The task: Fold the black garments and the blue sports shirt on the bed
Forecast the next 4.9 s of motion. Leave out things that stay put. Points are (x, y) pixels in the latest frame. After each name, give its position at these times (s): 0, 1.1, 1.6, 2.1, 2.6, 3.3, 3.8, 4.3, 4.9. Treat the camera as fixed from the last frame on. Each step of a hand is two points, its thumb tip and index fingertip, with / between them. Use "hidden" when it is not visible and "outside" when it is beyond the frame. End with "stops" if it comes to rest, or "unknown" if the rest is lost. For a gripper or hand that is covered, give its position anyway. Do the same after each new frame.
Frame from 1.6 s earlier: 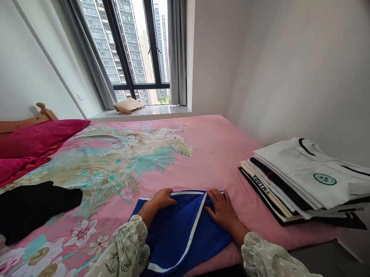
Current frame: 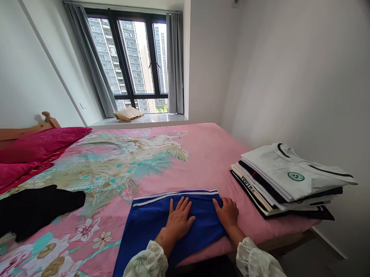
blue sports garment with white stripes: (171, 227) (179, 223) (178, 236) outside hidden (172, 205) (179, 217) (179, 217) (182, 220)
left hand: (194, 219)/(193, 204) (170, 197)/(171, 195) (152, 235)/(155, 234) outside outside (105, 255)/(120, 248) (164, 231)/(173, 220) (177, 219)/(181, 209) (166, 197)/(165, 188)
right hand: (215, 199)/(220, 200) (215, 201)/(218, 197) (220, 217)/(215, 203) unknown

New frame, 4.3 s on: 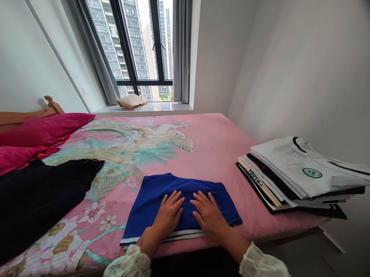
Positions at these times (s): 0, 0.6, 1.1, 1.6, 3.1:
blue sports garment with white stripes: (184, 206) (185, 209) (181, 208) (159, 209) (164, 210)
left hand: (181, 208)/(184, 199) (170, 186)/(169, 178) (194, 192)/(190, 181) unknown
right hand: (195, 213)/(191, 202) (228, 202)/(232, 196) (222, 195)/(214, 192) (146, 205)/(160, 189) (184, 216)/(188, 211)

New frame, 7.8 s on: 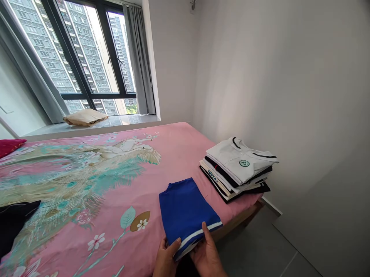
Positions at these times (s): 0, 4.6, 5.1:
blue sports garment with white stripes: (186, 214) (186, 160) (186, 160)
black garment: (13, 225) outside outside
left hand: (180, 236)/(172, 225) outside outside

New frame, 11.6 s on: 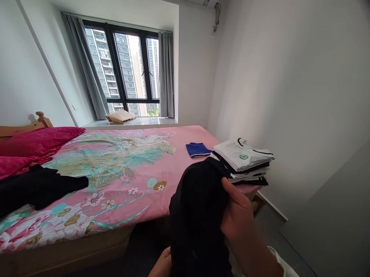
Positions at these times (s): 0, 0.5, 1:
black garment: (199, 219) (167, 225) (150, 217)
right hand: (221, 176)/(209, 172) (191, 198)/(187, 198) (181, 226)/(179, 221)

